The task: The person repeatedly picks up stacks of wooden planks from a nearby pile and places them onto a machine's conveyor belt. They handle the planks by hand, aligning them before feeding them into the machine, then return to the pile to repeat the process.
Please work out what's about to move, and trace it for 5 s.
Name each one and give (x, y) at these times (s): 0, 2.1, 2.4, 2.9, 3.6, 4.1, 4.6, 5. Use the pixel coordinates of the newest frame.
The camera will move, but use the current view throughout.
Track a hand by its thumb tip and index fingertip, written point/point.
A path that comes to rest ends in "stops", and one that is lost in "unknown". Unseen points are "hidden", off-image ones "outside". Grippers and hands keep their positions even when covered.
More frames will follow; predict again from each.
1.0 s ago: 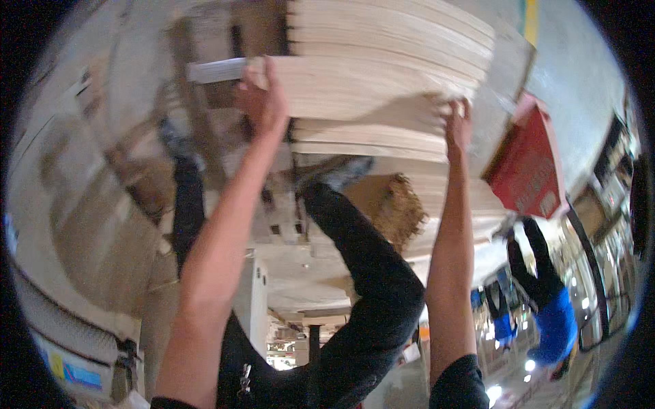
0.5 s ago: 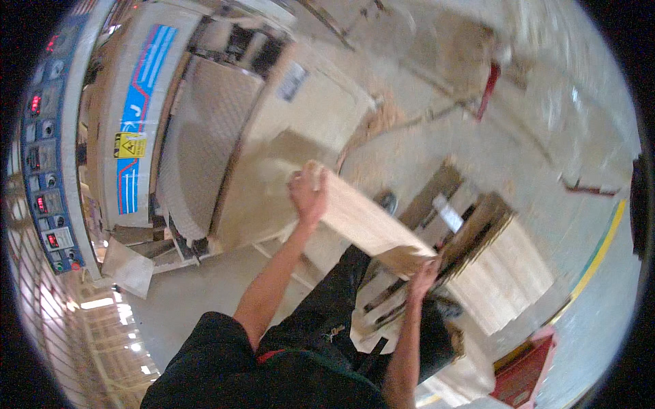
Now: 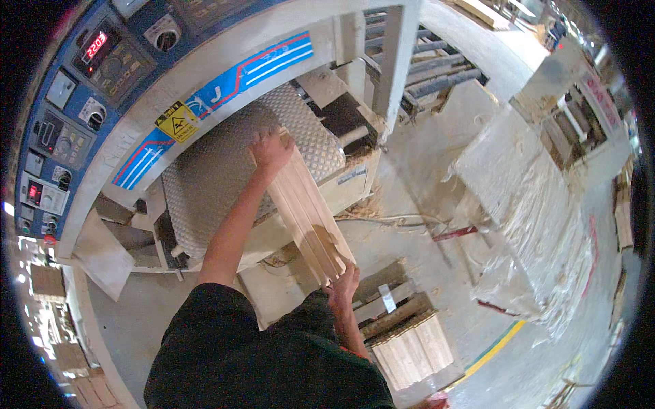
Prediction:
bundle of light wooden planks: (305, 213) (261, 155) (263, 162) (263, 163) (274, 167) (280, 171) (279, 174) (283, 179)
left hand: (289, 141)/(275, 127) (289, 206)/(291, 206) (289, 214)/(293, 213) (292, 220)/(294, 216) (304, 233)/(306, 225) (273, 204)/(297, 199) (274, 215)/(298, 210) (282, 217)/(305, 212)
right hand: (349, 264)/(346, 264) (314, 199)/(310, 203) (316, 208)/(313, 210) (316, 214)/(314, 215) (325, 209)/(326, 220) (325, 207)/(326, 217) (320, 209)/(324, 218) (323, 213)/(325, 220)

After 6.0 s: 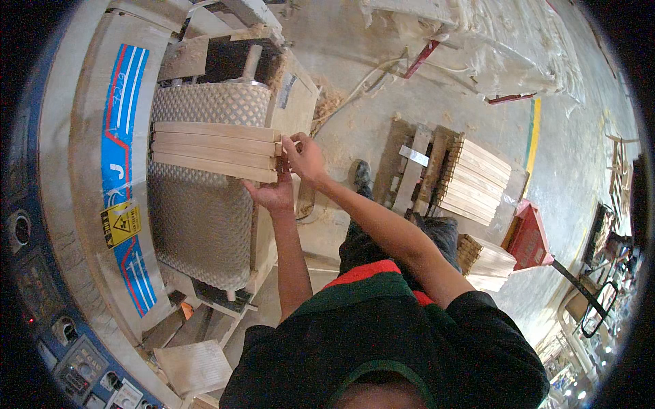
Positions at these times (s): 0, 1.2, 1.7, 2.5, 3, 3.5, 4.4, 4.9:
bundle of light wooden planks: (215, 149) (205, 136) hidden hidden hidden hidden hidden hidden
bundle of light wooden planks: hidden hidden hidden (478, 173) (458, 187) (454, 186) stops
left hand: (240, 179)/(257, 153) (398, 160)/(397, 159) (459, 170)/(475, 152) (453, 166)/(475, 157) (432, 181)/(453, 170) (435, 157)/(422, 156) stops
right hand: (285, 139)/(291, 143) (487, 216)/(490, 218) (495, 207)/(502, 186) (494, 194)/(494, 169) (471, 214)/(475, 190) (470, 207)/(483, 192) (477, 195)/(485, 202) (476, 196)/(483, 200)

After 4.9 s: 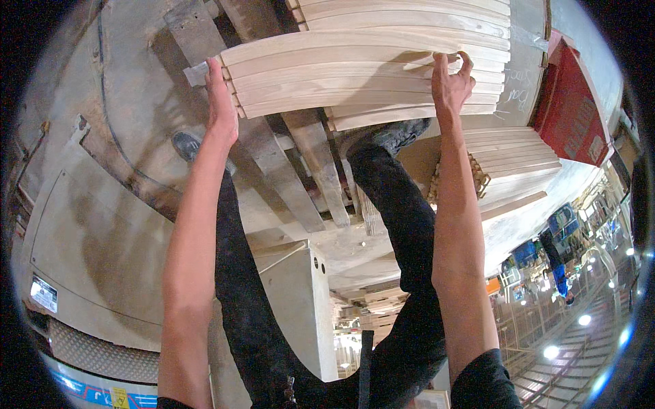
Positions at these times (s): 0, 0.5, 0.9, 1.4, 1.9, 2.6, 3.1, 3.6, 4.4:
bundle of light wooden planks: (333, 71) (325, 70) (324, 68) (323, 72) (235, 109) (153, 184) (98, 398) (95, 379) (95, 377)
left hand: (208, 60)/(217, 63) (207, 64)/(218, 68) (200, 119)/(228, 103) unknown
right hand: (434, 55)/(461, 54) (418, 60)/(460, 51) (417, 106)/(393, 45) (423, 103)/(398, 45) (339, 118)/(305, 62) (269, 207)/(186, 148) unknown

